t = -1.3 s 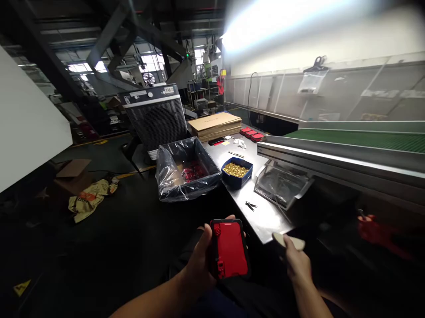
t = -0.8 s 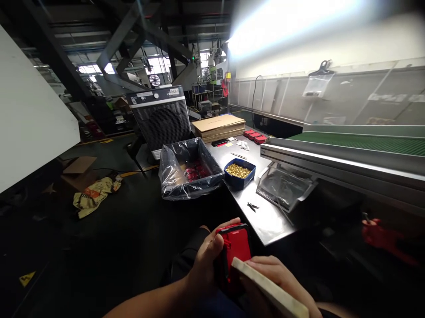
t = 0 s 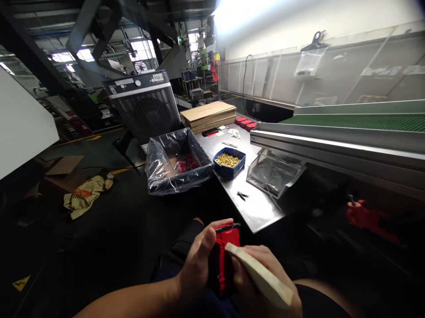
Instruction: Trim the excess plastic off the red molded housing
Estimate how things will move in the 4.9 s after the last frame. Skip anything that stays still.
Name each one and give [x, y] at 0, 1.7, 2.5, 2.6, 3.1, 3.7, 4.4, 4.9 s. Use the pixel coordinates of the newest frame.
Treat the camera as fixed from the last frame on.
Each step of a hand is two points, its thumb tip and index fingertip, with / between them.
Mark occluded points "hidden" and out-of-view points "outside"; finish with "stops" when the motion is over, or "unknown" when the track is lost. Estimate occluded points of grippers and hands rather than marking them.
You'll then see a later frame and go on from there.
red and black molded housing: [225, 256] [227, 254] [227, 260] [228, 265] [231, 251] [233, 255] [225, 227] [217, 219]
beige half-round pad: [259, 274] hidden [267, 226] [261, 218] [260, 216] [264, 212] stops
left hand: [209, 226]/[228, 223] [208, 228]/[230, 229] [204, 221]/[233, 227] [203, 223]/[232, 226] [238, 298]/[230, 216] [235, 302]/[237, 221] [217, 235]/[226, 205] [201, 206]/[219, 201]

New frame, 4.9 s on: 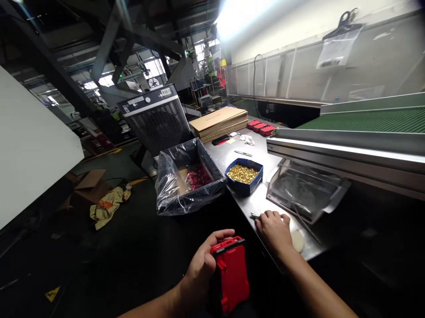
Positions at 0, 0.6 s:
red and black molded housing: [231, 274] [242, 262]
small metal nippers: [256, 217] [287, 232]
left hand: [207, 261]/[233, 237] outside/[243, 228]
right hand: [259, 219]/[260, 221] [290, 229]/[283, 222]

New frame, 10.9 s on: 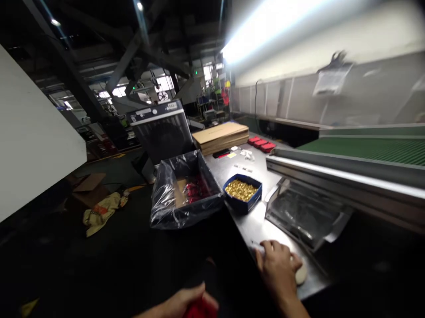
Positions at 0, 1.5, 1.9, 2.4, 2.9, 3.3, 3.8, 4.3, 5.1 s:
red and black molded housing: [201, 310] [216, 303] [220, 314] [222, 315] [223, 312] [224, 289] [244, 289] [259, 294] [259, 279]
small metal nippers: [258, 246] [219, 275] [223, 280] [226, 279] [235, 272] [249, 303] [267, 258] [263, 257] [271, 253]
left hand: [215, 285]/[225, 298] [200, 239]/[227, 253] [201, 243]/[234, 260] [200, 241]/[236, 262] [201, 240]/[235, 261] [200, 241]/[226, 259] [244, 296]/[239, 266] outside/[255, 269] [268, 306]/[252, 264]
right hand: [261, 246]/[263, 247] [225, 293]/[220, 276] [233, 288]/[224, 268] [237, 290]/[228, 269] [247, 289]/[238, 266] [256, 312]/[243, 295] [274, 256]/[265, 261] [270, 255]/[264, 265] [278, 246]/[266, 256]

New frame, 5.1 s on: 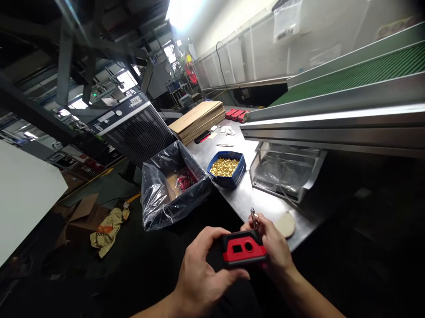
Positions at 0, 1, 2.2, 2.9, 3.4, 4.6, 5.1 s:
red and black molded housing: [244, 249] [244, 269] [221, 251] [224, 215] [256, 211] [270, 176] [283, 187]
small metal nippers: [254, 220] [264, 220] [255, 212] stops
orange air blow gun: hidden outside outside outside outside [420, 243] hidden
left hand: [251, 273]/[233, 238] [226, 242]/[231, 240] [230, 277]/[216, 220] [224, 209]/[211, 195] [260, 202]/[238, 192] [271, 161]/[266, 154] [287, 168]/[277, 167]
right hand: [258, 212]/[251, 225] [270, 210]/[257, 222] [231, 246]/[224, 231] outside/[391, 225] outside outside unknown

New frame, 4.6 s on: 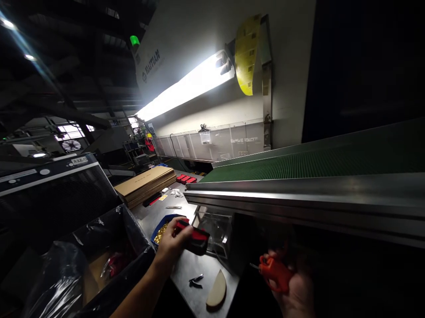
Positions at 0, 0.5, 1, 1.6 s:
red and black molded housing: [193, 238] [200, 247] [210, 248] outside
orange air blow gun: [276, 272] hidden hidden [272, 255]
left hand: [191, 227]/[193, 221] [199, 231]/[198, 231] [204, 234]/[206, 237] [135, 310]/[143, 299]

